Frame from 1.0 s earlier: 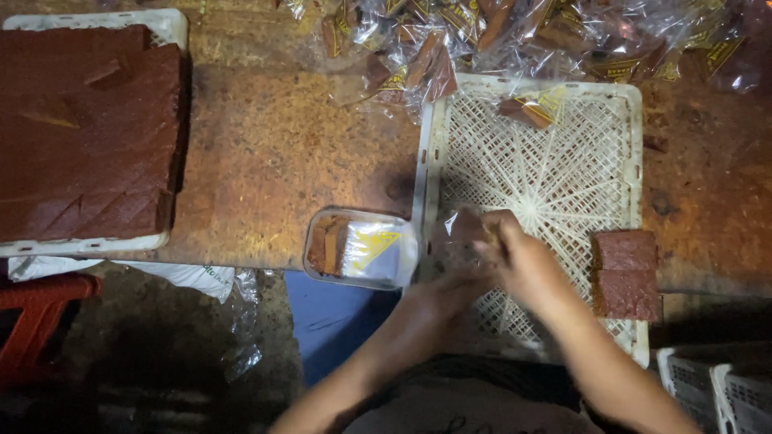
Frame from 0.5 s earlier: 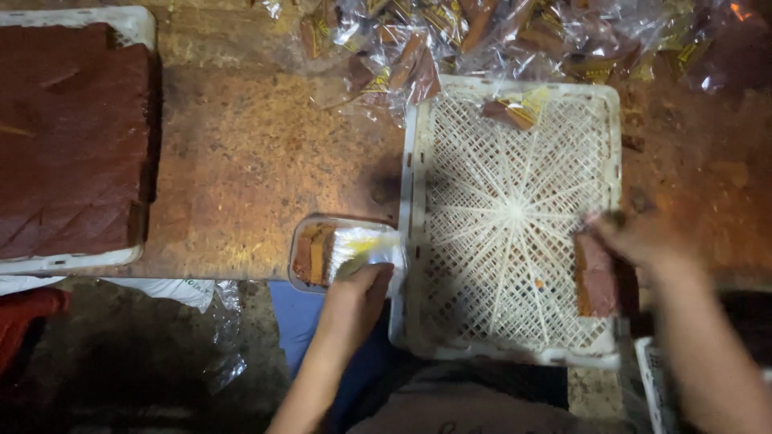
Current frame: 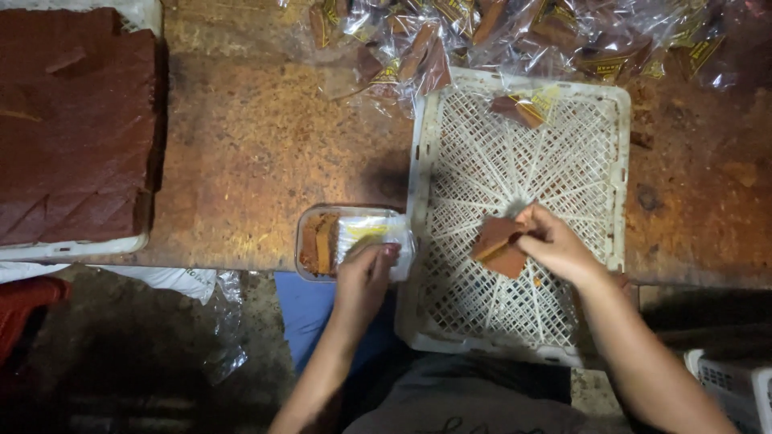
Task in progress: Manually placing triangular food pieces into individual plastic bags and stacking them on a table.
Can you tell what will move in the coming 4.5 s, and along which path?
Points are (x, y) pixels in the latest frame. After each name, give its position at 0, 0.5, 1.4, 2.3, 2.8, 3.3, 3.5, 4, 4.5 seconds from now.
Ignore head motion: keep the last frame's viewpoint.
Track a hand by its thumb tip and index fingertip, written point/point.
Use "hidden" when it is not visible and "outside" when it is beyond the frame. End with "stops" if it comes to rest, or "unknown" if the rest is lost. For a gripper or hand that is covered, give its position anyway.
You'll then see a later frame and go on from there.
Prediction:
brown triangular cake piece: (495, 237) (439, 249) hidden hidden hidden hidden hidden hidden hidden
brown triangular cake piece: (608, 290) (608, 290) (608, 290) (608, 290) (613, 229) (458, 253) (453, 248) hidden hidden
brown triangular cake piece: (622, 287) (622, 287) (622, 287) (622, 287) (601, 251) (523, 240) (523, 240) (488, 240) (535, 227)
clear plastic bag with yellow print: (372, 239) (407, 229) hidden hidden hidden hidden hidden hidden hidden
clear plastic bag with yellow print: hidden hidden hidden (369, 239) (378, 243) (413, 237) (443, 246) hidden hidden
left hand: (390, 246)/(399, 250) (420, 258)/(427, 221) (412, 261)/(398, 261) (403, 272)/(397, 240) (384, 261)/(381, 263) (415, 268)/(426, 232) (470, 269)/(476, 242) (397, 266)/(373, 249) (368, 258)/(364, 264)
right hand: (522, 248)/(516, 231) (456, 261)/(441, 244) (545, 269)/(479, 233) (584, 279)/(569, 218) (589, 267)/(604, 210) (461, 292)/(458, 266) (467, 276)/(456, 250) (487, 258)/(453, 232) (534, 231)/(535, 213)

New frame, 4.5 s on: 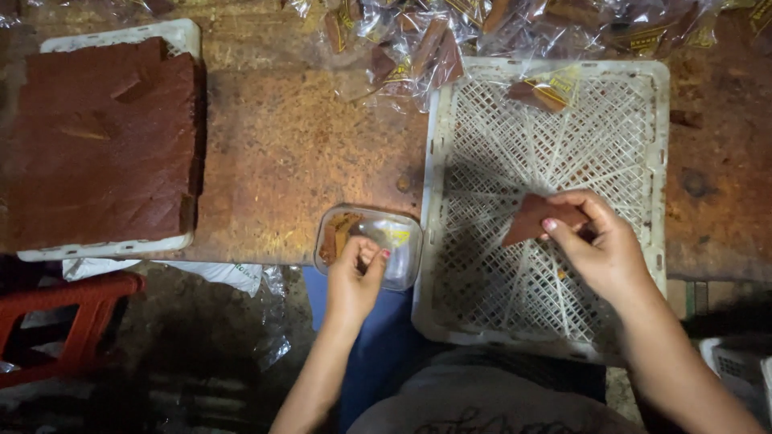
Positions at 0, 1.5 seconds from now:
brown triangular cake piece: (538, 219) (568, 203)
clear plastic bag with yellow print: (386, 244) (564, 188)
left hand: (383, 254)/(378, 259) (228, 266)/(215, 262)
right hand: (549, 224)/(550, 205) (540, 167)/(545, 179)

